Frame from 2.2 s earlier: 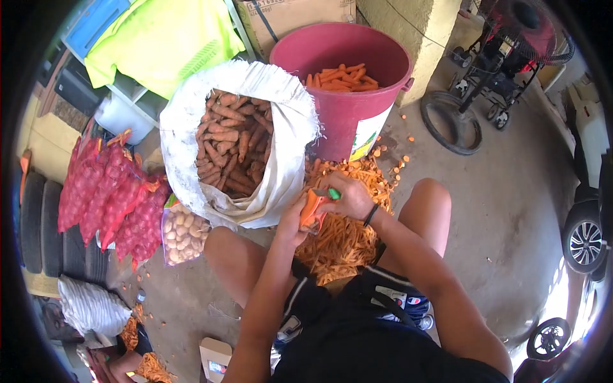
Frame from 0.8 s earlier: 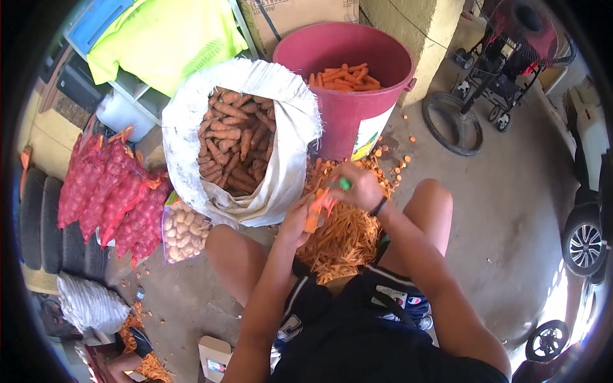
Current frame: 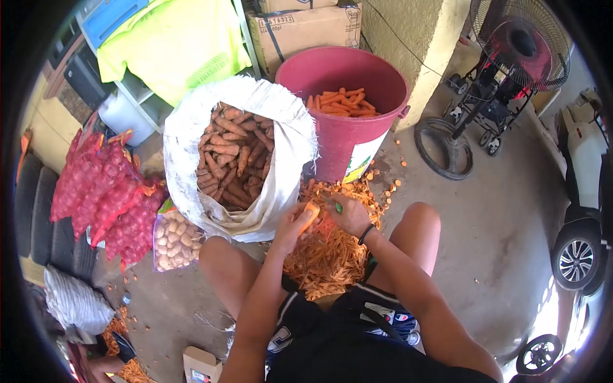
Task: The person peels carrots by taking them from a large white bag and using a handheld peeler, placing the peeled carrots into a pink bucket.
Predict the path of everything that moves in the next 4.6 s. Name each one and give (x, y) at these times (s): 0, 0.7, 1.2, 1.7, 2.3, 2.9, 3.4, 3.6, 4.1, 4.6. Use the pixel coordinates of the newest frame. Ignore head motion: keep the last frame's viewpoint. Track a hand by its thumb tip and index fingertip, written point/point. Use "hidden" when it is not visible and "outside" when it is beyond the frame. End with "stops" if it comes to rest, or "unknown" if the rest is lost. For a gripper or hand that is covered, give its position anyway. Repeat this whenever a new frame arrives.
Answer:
orange Y-shaped peeler: (325, 226) (331, 243) (332, 256) (330, 260) (338, 251) (325, 224) (327, 231) (319, 220) (316, 222) (329, 199)
green-handled knife: (337, 207) (332, 227) (328, 239) (321, 242) (335, 233) (336, 206) (330, 210) (338, 200) (334, 207) (351, 186)
carrot: (307, 217) (315, 219) (338, 74) hidden hidden hidden hidden hidden hidden hidden
carrot: hidden hidden hidden hidden (262, 179) (303, 203) (307, 205) (299, 212) (307, 216) (306, 227)
left hand: (310, 210)/(315, 209) (320, 220)/(317, 218) (301, 136)/(304, 134) (295, 211)/(280, 203) (268, 186)/(264, 174) (309, 203)/(309, 202) (310, 205)/(309, 199) (294, 202)/(300, 196) (306, 206)/(313, 202) (305, 213)/(312, 209)
right hand: (330, 208)/(333, 202) (330, 230)/(334, 225) (332, 250)/(329, 238) (328, 249)/(319, 243) (339, 240)/(334, 232) (329, 210)/(330, 204) (324, 219)/(330, 208) (323, 215)/(329, 195) (320, 218)/(324, 200) (336, 195)/(344, 178)

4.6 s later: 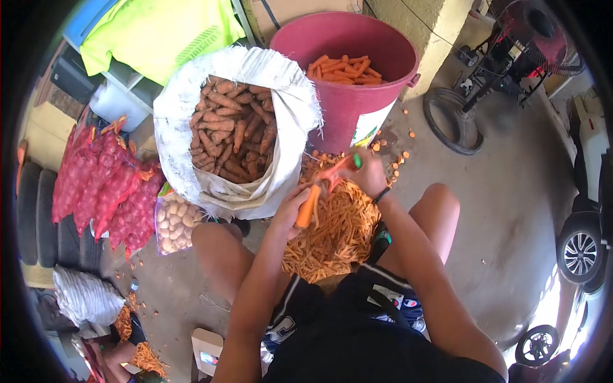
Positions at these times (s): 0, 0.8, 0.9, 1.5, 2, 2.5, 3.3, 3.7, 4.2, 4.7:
orange Y-shaped peeler: (331, 175) (334, 171) (319, 203) (332, 174) (327, 190) (318, 204) (324, 196) (334, 199) (326, 215) (330, 220)
green-handled knife: (356, 161) (363, 158) (342, 185) (360, 161) (349, 175) (338, 188) (341, 181) (344, 184) (329, 197) (328, 196)
carrot: (307, 207) (306, 206) (304, 202) (306, 209) (303, 204) (304, 209) (306, 212) (309, 209) (313, 193) (313, 197)
left hand: (306, 191)/(313, 186) (304, 189)/(312, 185) (303, 183)/(310, 179) (306, 189)/(314, 188) (302, 184)/(313, 184) (305, 187)/(312, 187) (306, 191)/(314, 193) (305, 186)/(312, 189) (321, 198)/(318, 193) (321, 204)/(316, 198)
right hand: (339, 171)/(348, 152) (340, 174)/(349, 155) (325, 197)/(332, 173) (340, 176)/(350, 158) (329, 188)/(339, 168) (320, 202)/(329, 178) (323, 197)/(332, 173) (340, 188)/(342, 178) (329, 201)/(330, 192) (329, 200)/(332, 198)

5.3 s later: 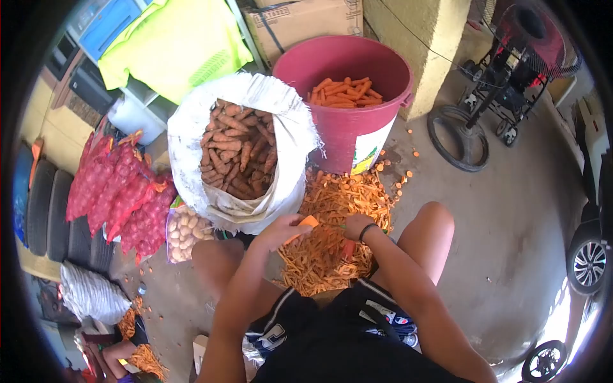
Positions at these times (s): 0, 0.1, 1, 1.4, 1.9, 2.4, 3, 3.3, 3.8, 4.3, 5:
orange Y-shaped peeler: (348, 249) (346, 246) (342, 243) (320, 231) (317, 227) (311, 222) (328, 189) (324, 195) (312, 221) stops
green-handled knife: (340, 222) (342, 224) (340, 222) (326, 212) (322, 209) (329, 203) (354, 175) (348, 184) (331, 205) (326, 209) (330, 205)
carrot: (305, 225) (302, 205) hidden hidden hidden hidden hidden hidden hidden hidden hidden
carrot: hidden hidden (249, 178) (264, 196) (302, 210) (298, 217) (303, 226) stops
left hand: (310, 227)/(311, 224) (309, 202)/(308, 203) (254, 182)/(246, 175) (264, 199)/(265, 193) (305, 212)/(306, 210) (301, 203)/(310, 200) (301, 210)/(310, 209) (301, 212)/(309, 212) (298, 209)/(306, 207) stops
right hand: (342, 232)/(348, 230) (343, 230)/(348, 226) (336, 233)/(340, 224) (320, 217)/(325, 210) (318, 216)/(324, 208) (317, 217)/(319, 195) (335, 191)/(343, 173) (332, 195)/(341, 177) (316, 217)/(323, 200) (313, 222)/(317, 202) (317, 217)/(321, 200)

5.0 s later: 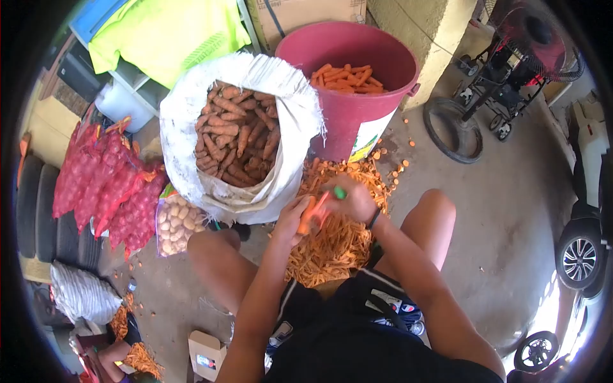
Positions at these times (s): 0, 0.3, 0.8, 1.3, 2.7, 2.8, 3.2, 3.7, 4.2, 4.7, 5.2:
orange Y-shaped peeler: (319, 211) (323, 198) (316, 215) (330, 177) (344, 234) (342, 242) (338, 246) (347, 249) (330, 217) (325, 212) (325, 207)
green-handled knife: (339, 192) (343, 185) (334, 200) (355, 170) hidden hidden (333, 224) (346, 228) (339, 196) (334, 195) (348, 188)
carrot: (306, 216) (306, 217) (307, 211) (306, 216) (320, 208) (315, 212) (364, 40) hidden hidden hidden hidden
carrot: hidden hidden hidden hidden hidden hidden hidden hidden (269, 178) (315, 195) (305, 200)
left hand: (301, 196)/(310, 197) (303, 199)/(312, 200) (304, 194)/(313, 194) (303, 199)/(311, 200) (328, 213)/(324, 207) (321, 216)/(319, 218) (277, 119)/(276, 111) (239, 179)/(243, 168) (271, 173)/(273, 166) (325, 195)/(321, 192) (302, 183)/(309, 175)
right hand: (326, 205)/(330, 187) (330, 193)/(335, 175) (322, 212)/(325, 192) (343, 176)/(352, 161) (341, 220)/(346, 216) (338, 231)/(342, 226) (333, 235)/(335, 228) (346, 238)/(347, 229) (334, 204)/(335, 195) (329, 198)/(332, 192) (330, 204)/(336, 179)

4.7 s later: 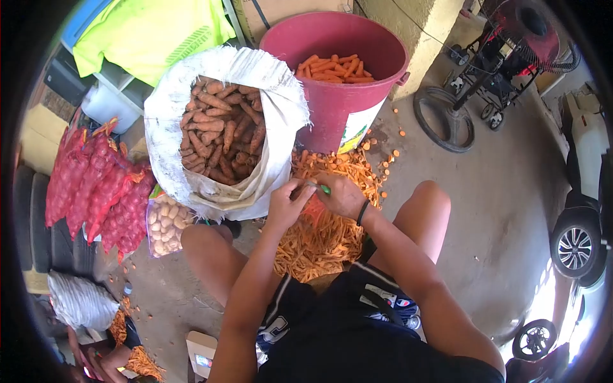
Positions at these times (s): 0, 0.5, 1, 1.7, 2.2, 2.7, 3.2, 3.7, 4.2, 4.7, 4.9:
orange Y-shaped peeler: (314, 207) (314, 201) (323, 173) (311, 195) (323, 167) (308, 197) (310, 194) (320, 171) (303, 214) (320, 174) (304, 216)
green-handled knife: (323, 189) (337, 180) (351, 157) (334, 178) (354, 156) (331, 182) (331, 180) (350, 161) (322, 198) (347, 160) (322, 199)
carrot: (303, 190) (293, 194) (301, 205) (295, 204) (296, 207) (290, 202) (294, 208) stops
left hand: (313, 189)/(309, 186) (289, 177)/(296, 169) (297, 187)/(306, 180) (293, 185)/(301, 177) (295, 188)/(304, 182) (288, 181)/(298, 176) (293, 187)/(301, 183) (291, 187)/(299, 184) (290, 185)/(300, 182) (292, 190)/(302, 191) (290, 185)/(301, 185)
right hand: (317, 192)/(321, 186) (319, 198)/(324, 172) (329, 170)/(338, 149) (313, 191)/(320, 170) (332, 162)/(346, 148) (311, 192)/(319, 173) (311, 188)/(324, 167) (327, 169)/(338, 155) (305, 209)/(309, 188) (327, 172)/(341, 153) (307, 204)/(314, 183)

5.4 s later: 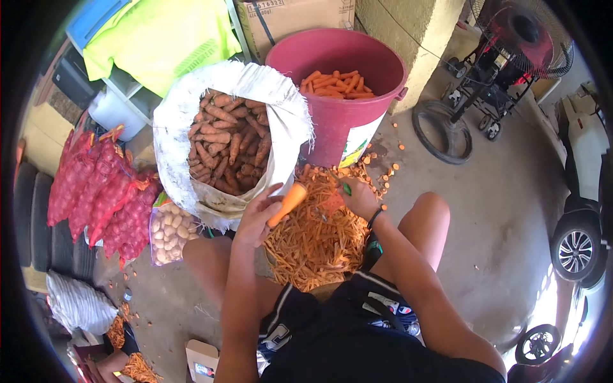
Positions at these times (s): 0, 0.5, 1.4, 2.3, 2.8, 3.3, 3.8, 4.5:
orange Y-shaped peeler: (333, 203) (309, 222) (335, 229) (232, 113) (261, 123) (278, 188) (318, 199) (337, 243)
green-handled knife: (346, 189) (316, 206) (333, 206) (228, 86) (257, 91) (265, 157) (320, 167) (344, 224)
carrot: (287, 205) (303, 204) (337, 66) hidden hidden hidden hidden hidden
large white sack of carrots: (233, 145) (233, 145) (233, 145) (221, 137) (224, 155) (232, 144) (236, 152) (236, 152)
left hand: (284, 203)/(286, 188) (308, 207)/(307, 203) (275, 158)/(271, 147) (152, 105)/(152, 105) (164, 144)/(171, 144) (170, 127)/(174, 129) (214, 188)/(205, 176) (221, 204)/(201, 191)
right hand: (340, 192)/(341, 181) (315, 209)/(315, 200) (322, 216)/(336, 212) (227, 90)/(234, 81) (241, 81)/(244, 82) (259, 159)/(260, 142) (306, 169)/(313, 168) (338, 232)/(340, 221)

